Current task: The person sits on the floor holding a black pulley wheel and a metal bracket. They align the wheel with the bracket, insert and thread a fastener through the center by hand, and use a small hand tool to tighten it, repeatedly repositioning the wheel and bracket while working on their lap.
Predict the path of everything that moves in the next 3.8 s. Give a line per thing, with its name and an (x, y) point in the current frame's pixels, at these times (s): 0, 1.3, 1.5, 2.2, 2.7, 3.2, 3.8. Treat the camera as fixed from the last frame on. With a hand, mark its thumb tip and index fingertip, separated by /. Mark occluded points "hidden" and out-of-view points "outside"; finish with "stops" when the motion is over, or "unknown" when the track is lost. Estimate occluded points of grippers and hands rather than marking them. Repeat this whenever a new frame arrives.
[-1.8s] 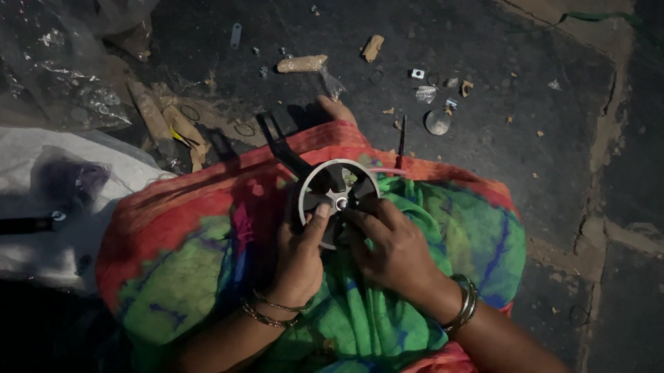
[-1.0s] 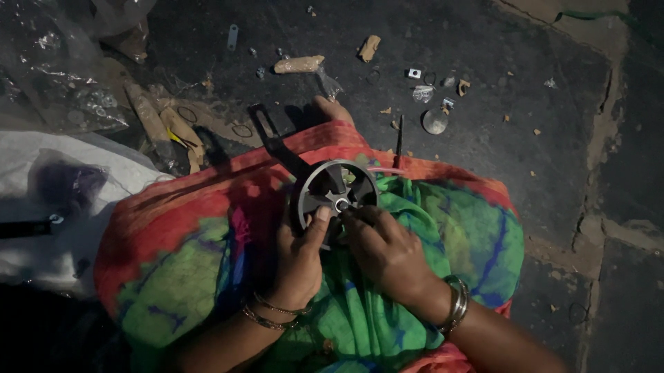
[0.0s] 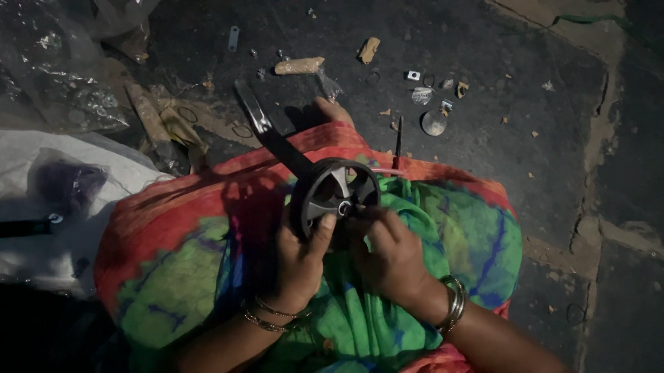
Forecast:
black spoked wheel with metal bracket: (334, 200) (335, 201) (337, 200) (327, 195) (286, 172) (287, 174) (290, 176)
pink-handled pliers: (381, 171) (381, 171) (381, 171) (381, 171) (381, 171) (347, 172) (436, 135)
small metal cotter pin: hidden hidden hidden (334, 210) (295, 185) (296, 187) (299, 192)
small metal washer: (344, 208) (346, 209) (345, 205) (332, 197) (290, 174) (291, 176) (294, 179)
left hand: (330, 218)/(323, 205) (332, 219)/(329, 208) (328, 216)/(328, 201) (316, 206)/(320, 197) (272, 184)/(273, 172) (274, 185)/(274, 175) (276, 188)/(277, 179)
right hand: (356, 234)/(355, 220) (360, 232)/(354, 218) (363, 239)/(349, 216) (367, 210)/(371, 196) (354, 195)/(354, 190) (361, 183)/(365, 159) (432, 165)/(442, 145)

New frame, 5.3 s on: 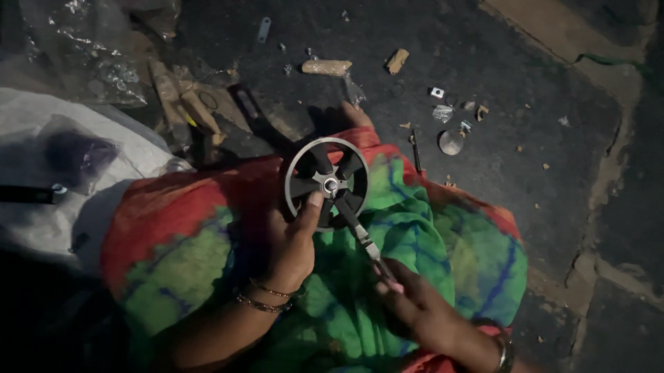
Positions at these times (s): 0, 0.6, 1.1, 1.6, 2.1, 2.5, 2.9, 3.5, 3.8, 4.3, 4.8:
black spoked wheel with metal bracket: (325, 182) (349, 197) (349, 197) (346, 196) (343, 193) (337, 187) (310, 169) (335, 193) (346, 202) stops
pink-handled pliers: (365, 240) (413, 252) (413, 256) (394, 259) (394, 256) (395, 252) (420, 243) hidden hidden hidden hidden
red-handled screwdriver: (417, 160) (417, 160) (417, 160) (417, 160) (417, 160) (417, 160) (417, 160) (417, 160) (417, 160) (403, 202) (388, 246)
small metal cotter pin: (333, 196) (354, 212) (354, 211) (352, 209) hidden hidden hidden (341, 207) (347, 217) stops
small metal washer: (331, 185) (353, 200) (353, 200) (351, 199) (349, 197) (342, 190) (314, 172) (339, 196) (349, 206) stops
left hand: (319, 197)/(317, 184) (337, 205)/(338, 190) (337, 207)/(339, 196) (336, 211)/(339, 203) (338, 209)/(337, 190) (330, 207)/(331, 197) (301, 185)/(296, 170) (322, 204)/(326, 194) (332, 209)/(337, 191) (328, 209)/(332, 199) (334, 207)/(335, 199)
right hand: (378, 292)/(364, 268) (423, 293)/(420, 256) (419, 304)/(417, 263) (420, 312)/(420, 310) (424, 303)/(419, 305) (421, 296)/(413, 293) (436, 295)/(423, 281) (424, 173)/(422, 171) (397, 183)/(411, 174) (455, 137)/(454, 139) (411, 275)/(390, 238)

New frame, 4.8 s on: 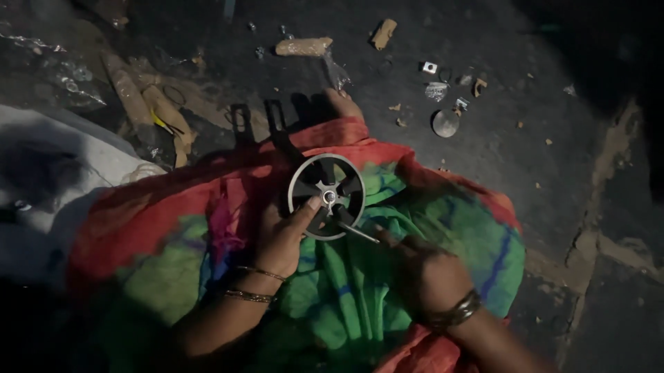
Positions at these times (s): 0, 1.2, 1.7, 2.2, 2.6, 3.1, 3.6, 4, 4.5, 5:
black spoked wheel with metal bracket: (326, 194) (342, 200) (343, 198) (342, 199) (339, 196) (339, 198) (344, 199) (343, 196) (342, 193) (339, 192)
red-handled screwdriver: (373, 240) (390, 230) (360, 248) (356, 257) (350, 256) (347, 258) (358, 264) (356, 255) (345, 258) (459, 203)
small metal washer: (330, 197) (346, 205) (349, 211) (353, 213) (347, 208) (343, 204) (348, 206) (351, 206) (350, 202) (346, 201)
left hand: (316, 201)/(317, 191) (331, 214)/(334, 214) (338, 219)/(335, 208) (342, 224)/(333, 203) (334, 220)/(334, 212) (329, 215)/(331, 207) (329, 214)/(332, 205) (337, 215)/(337, 214) (336, 215)/(335, 212) (330, 210)/(328, 193)
right hand: (400, 266)/(377, 229) (394, 242)/(391, 233) (352, 242)/(366, 220) (355, 237)/(361, 214) (355, 243)/(361, 213) (357, 247)/(350, 226) (353, 240)/(351, 220) (358, 239)/(350, 215) (361, 237)/(361, 220) (424, 216)/(421, 210)

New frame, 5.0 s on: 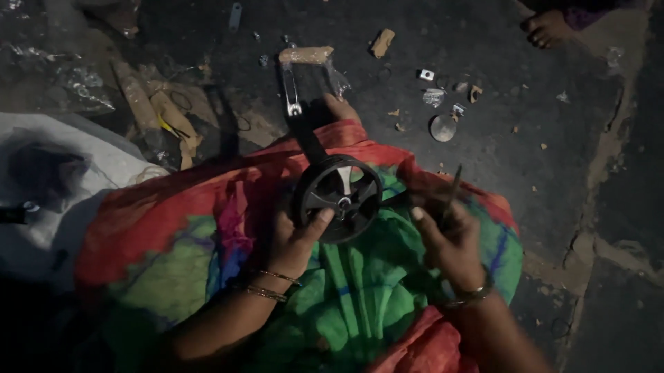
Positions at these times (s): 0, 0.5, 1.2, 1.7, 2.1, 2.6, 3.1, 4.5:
black spoked wheel with metal bracket: (337, 194) (341, 190) (330, 191) (280, 164) (283, 166) (292, 165) (304, 168) (310, 182)
red-handled screwdriver: (452, 202) (365, 220) (384, 195) (449, 154) (427, 157) (402, 162) stops
small metal washer: (344, 202) (340, 199) (333, 196) (284, 169) (287, 169) (296, 169) (309, 175) (317, 192)
left hand: (329, 211)/(326, 195) (335, 214)/(334, 196) (317, 201)/(320, 194) (262, 178)/(262, 162) (264, 176)/(264, 159) (274, 176)/(275, 159) (290, 184)/(289, 165) (299, 200)/(297, 163)
right hand: (420, 217)/(417, 212) (370, 222)/(361, 201) (372, 201)/(369, 186) (444, 160)/(439, 155) (383, 170)/(380, 162) (324, 208)/(322, 193) (329, 204)/(330, 189) (383, 177)/(388, 158)

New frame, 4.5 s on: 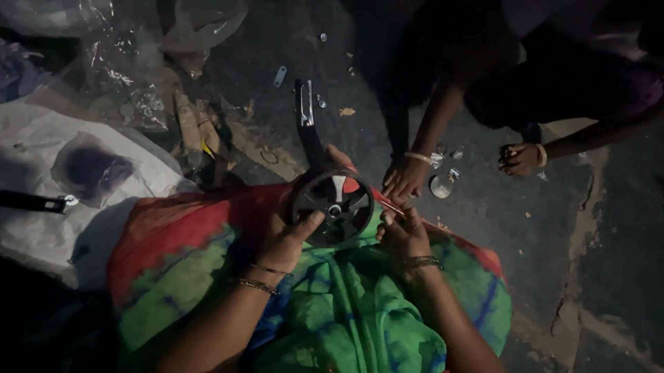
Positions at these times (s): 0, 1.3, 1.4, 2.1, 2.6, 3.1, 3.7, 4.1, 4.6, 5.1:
black spoked wheel with metal bracket: (331, 202) (339, 211) (341, 211) (334, 209) (333, 213) (344, 217) (351, 221) stops
left hand: (321, 214)/(321, 187) (334, 236)/(336, 221) (336, 238)/(336, 222) (322, 233)/(323, 206) (323, 233)/(323, 208) (334, 240)/(333, 220) (339, 247)/(340, 229) (339, 245)/(339, 225) (345, 243)/(346, 226) (343, 242)/(344, 233)
right hand: (387, 217)/(392, 202) (393, 245)/(393, 238) (392, 241)/(393, 239) (389, 253)/(387, 243) (394, 255)/(393, 248) (403, 256)/(402, 249) (401, 252)/(400, 247) (398, 244)/(389, 239) (385, 244)/(375, 230) (386, 240)/(377, 234)

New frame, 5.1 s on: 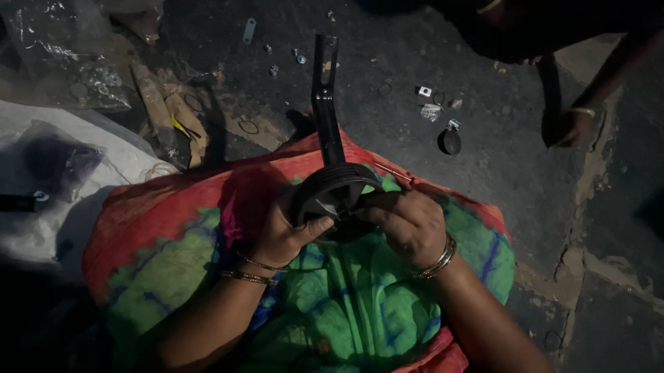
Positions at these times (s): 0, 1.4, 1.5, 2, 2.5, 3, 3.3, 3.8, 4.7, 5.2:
black spoked wheel with metal bracket: (336, 193) (338, 193) (339, 193) (340, 194) (339, 186) (367, 206) (326, 175) (324, 179) (330, 186) (302, 201)
left hand: (330, 220)/(331, 208) (333, 215)/(331, 209) (333, 215)/(329, 210) (332, 217)/(331, 200) (337, 210)/(330, 186) (350, 250)/(372, 211) (328, 202)/(314, 181) (315, 195)/(314, 172) (322, 205)/(321, 184) (296, 227)/(294, 223)
right hand: (376, 214)/(365, 209) (371, 215)/(365, 204) (370, 220)/(360, 205) (362, 221)/(354, 207) (405, 205)/(373, 199) (385, 204)/(362, 197) (407, 196)/(362, 196) (399, 209)/(376, 185) (368, 206)/(367, 198) (356, 239)/(351, 221)

